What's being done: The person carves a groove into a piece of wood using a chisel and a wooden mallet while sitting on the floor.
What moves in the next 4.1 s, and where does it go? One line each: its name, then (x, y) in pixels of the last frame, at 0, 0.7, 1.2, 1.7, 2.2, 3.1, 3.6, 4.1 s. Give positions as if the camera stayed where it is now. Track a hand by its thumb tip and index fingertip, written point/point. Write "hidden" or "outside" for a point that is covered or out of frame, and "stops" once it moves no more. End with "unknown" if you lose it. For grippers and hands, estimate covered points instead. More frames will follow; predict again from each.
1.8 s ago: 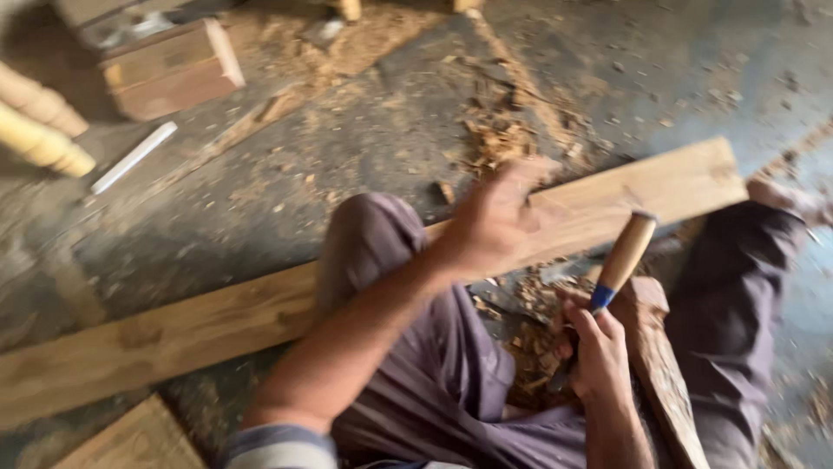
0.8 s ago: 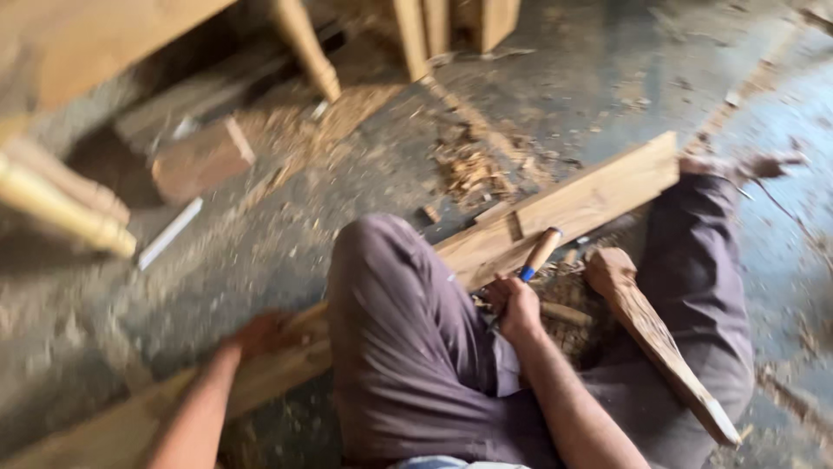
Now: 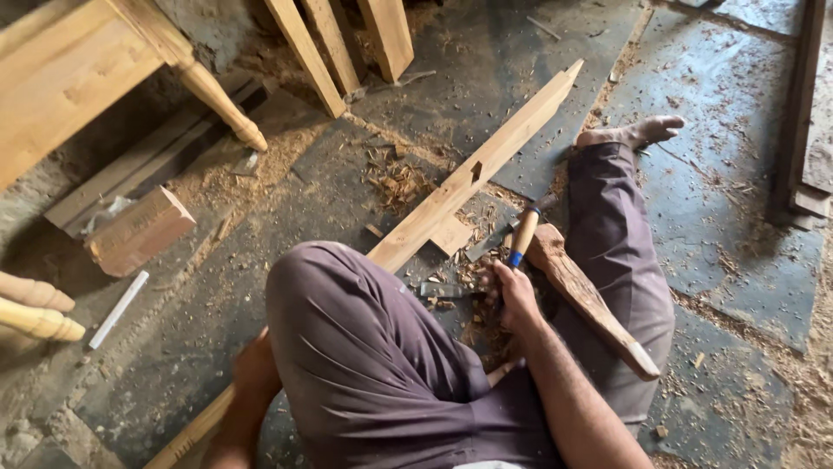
long wooden plank: (391, 251) (392, 262) (400, 267) (401, 198) stops
chisel with blue-ringed wooden handle: (515, 259) (495, 287) (461, 327) (492, 310) (406, 144) (398, 148) (402, 149) (419, 134)
wooden mallet: (586, 297) (586, 297) (586, 297) (586, 297) (542, 289) (553, 303) (567, 260) (588, 143)
left hand: (318, 352)/(299, 351) (303, 348)/(290, 346) (283, 332)/(273, 331) (258, 298)/(249, 287) (417, 126)/(421, 150) (391, 106)/(388, 132) (401, 109)/(398, 132) (438, 120)/(428, 123)
right hand: (497, 263)/(487, 267) (489, 302)/(496, 315) (469, 343)/(475, 347) (487, 321)/(485, 337) (495, 272)/(497, 244) (532, 305)/(545, 261) (544, 267)/(552, 231) (521, 160)/(533, 115)

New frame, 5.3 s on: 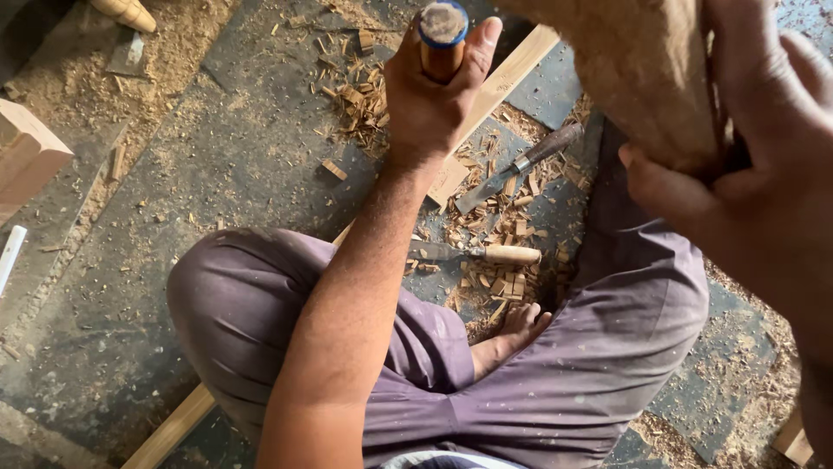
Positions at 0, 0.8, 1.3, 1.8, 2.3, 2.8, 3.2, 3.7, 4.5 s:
chisel with blue-ringed wooden handle: (441, 59) (459, 62) (406, 60) (433, 41) (461, 69) (466, 87) (461, 89) (453, 92) (444, 77)
wooden mallet: (657, 91) (611, 76) (638, 100) (653, 112) (557, 73) (551, 78) (534, 94) (551, 87) (699, 179)
left hand: (488, 34)/(470, 30) (490, 67)/(480, 70) (440, 15)/(429, 44) (473, 22)/(453, 53) (504, 45)/(494, 43) (513, 80)/(512, 77) (506, 103)/(501, 110) (494, 84)/(481, 102) (488, 53)/(472, 73)
right hand: (624, 160)/outside (602, 148)/(642, 1) (621, 187)/(685, 35) (632, 185)/(703, 30) (633, 163)/(636, 74) (618, 149)/(636, 33) (598, 163)/(596, 63) (570, 198)/(603, 90) (653, 298)/(728, 198)

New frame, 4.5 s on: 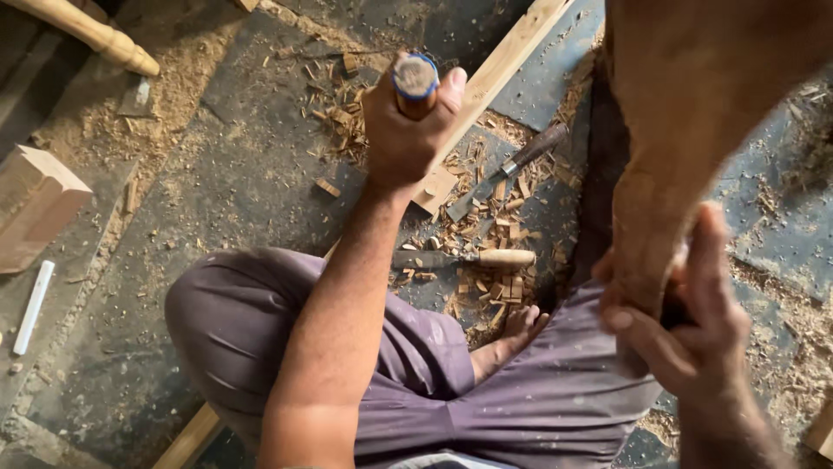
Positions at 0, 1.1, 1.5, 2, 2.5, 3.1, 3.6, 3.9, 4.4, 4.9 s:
chisel with blue-ringed wooden handle: (415, 98) (440, 95) (440, 105) (410, 83) (407, 81) (430, 133) (426, 136) (390, 94) (417, 123) (423, 125)
wooden mallet: (664, 176) (522, 95) (600, 96) (584, 128) (633, 134) (496, 134) (488, 134) (551, 125) (516, 126) (476, 113)
left hand: (453, 74)/(441, 93) (457, 94)/(452, 89) (462, 102)/(454, 97) (458, 98)/(448, 116) (449, 67)/(431, 84) (467, 120)/(459, 134) (457, 121)/(444, 126) (430, 77)/(423, 92) (449, 114)/(441, 115) (448, 110)/(439, 112)
right hand: (622, 289)/(682, 190) (553, 229)/(582, 129) (563, 219)/(605, 139) (581, 273)/(618, 177) (612, 274)/(660, 175) (562, 261)/(594, 197) (540, 259)/(569, 160) (569, 260)/(621, 154) (550, 249)/(573, 155) (528, 240)/(546, 140)

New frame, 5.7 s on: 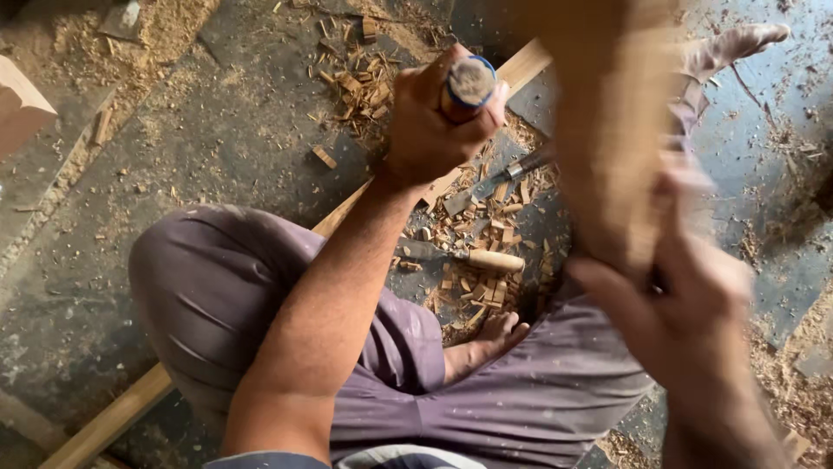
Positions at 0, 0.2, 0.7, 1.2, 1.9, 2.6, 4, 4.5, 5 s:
long wooden plank: (341, 215) (341, 215) (341, 215) (341, 215) (341, 215) (341, 215) (399, 208) (382, 193) (378, 188)
chisel with blue-ringed wooden handle: (463, 99) (446, 95) (451, 105) (448, 103) (441, 113) (575, 202) (538, 270) (546, 277) (542, 276)
wooden mallet: (612, 137) (545, 107) (522, 122) (603, 134) (512, 126) (599, 257) (589, 303) stops
left hand: (483, 94)/(468, 107) (488, 97)/(479, 92) (499, 113)/(483, 110) (474, 114)/(468, 105) (480, 114)/(469, 121) (608, 230)/(602, 213) (394, 214)/(374, 180) (390, 193)/(354, 146) (403, 212)/(360, 151)
right hand: (599, 255)/(666, 173) (568, 244)/(606, 158) (548, 256)/(592, 179) (551, 253)/(609, 168) (533, 271)/(570, 224) (587, 319)/(631, 269) (522, 284)/(512, 298) (534, 292)/(521, 297) (529, 294)/(515, 294)

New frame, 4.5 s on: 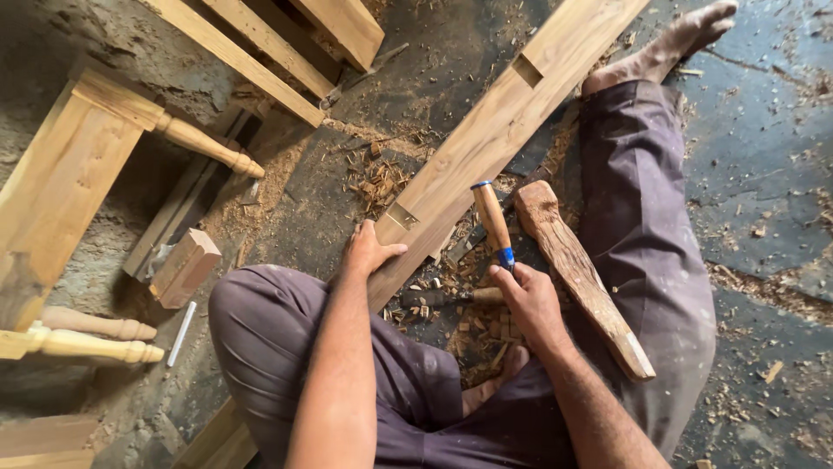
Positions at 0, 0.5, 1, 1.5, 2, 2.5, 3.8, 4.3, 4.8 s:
long wooden plank: (397, 250) (394, 248) (352, 238) stops
chisel with blue-ringed wooden handle: (505, 255) (509, 258) (436, 273) (340, 174) (366, 163) (377, 163) (377, 175) (351, 160) (369, 168)
wooden mallet: (577, 271) (577, 271) (577, 271) (579, 242) (587, 234) (545, 168) (483, 224) (504, 278) (503, 243)
left hand: (403, 248)/(371, 225) (411, 257)/(378, 228) (394, 224)/(427, 203) (355, 157)/(358, 169) (380, 148)/(382, 158) (394, 152)/(391, 163) (396, 160)/(394, 166) (362, 147)/(373, 149) (385, 156)/(389, 160)
right hand: (494, 269)/(495, 282) (497, 275)/(496, 283) (440, 281)/(429, 289) (571, 289)/(600, 233) (585, 273)/(605, 218) (529, 233)/(553, 165) (481, 277)/(487, 209) (495, 319)/(510, 266) (491, 297)/(504, 254)

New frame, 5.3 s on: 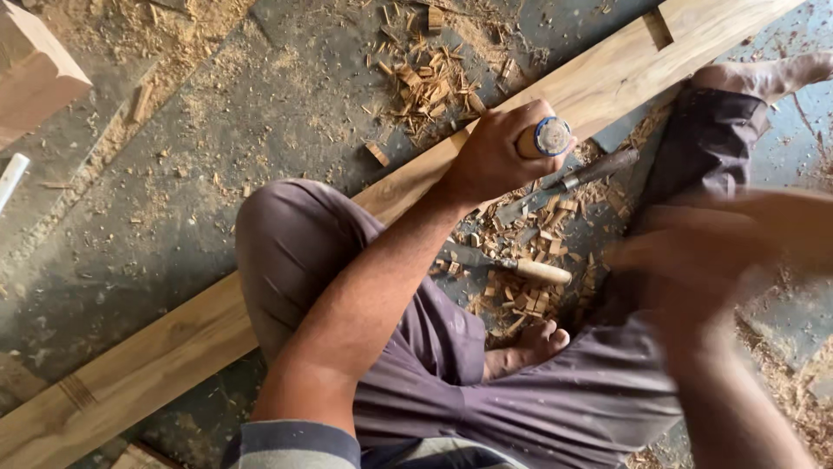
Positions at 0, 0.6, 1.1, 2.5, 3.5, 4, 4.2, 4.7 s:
chisel with blue-ringed wooden handle: (536, 142) (481, 93) (522, 139) (465, 106) (501, 121) (532, 135) (516, 146) (450, 112)
wooden mallet: (768, 228) (693, 245) (774, 318) (577, 306) (626, 278) (746, 243) (666, 140) (662, 181)
left hand: (557, 160)/(550, 136) (520, 90)/(510, 89) (542, 148)/(540, 123) (527, 96)/(500, 89) (547, 119)/(519, 130) (551, 148)/(543, 136) (539, 156)/(535, 143) (501, 101)/(484, 109)
right hand: (623, 253)/(682, 192) (625, 317)/(647, 295) (665, 318)/(693, 294) (554, 352)/(560, 311) (582, 346)/(598, 313) (656, 241)/(670, 218) (620, 224)/(668, 164) (618, 269)/(666, 212)

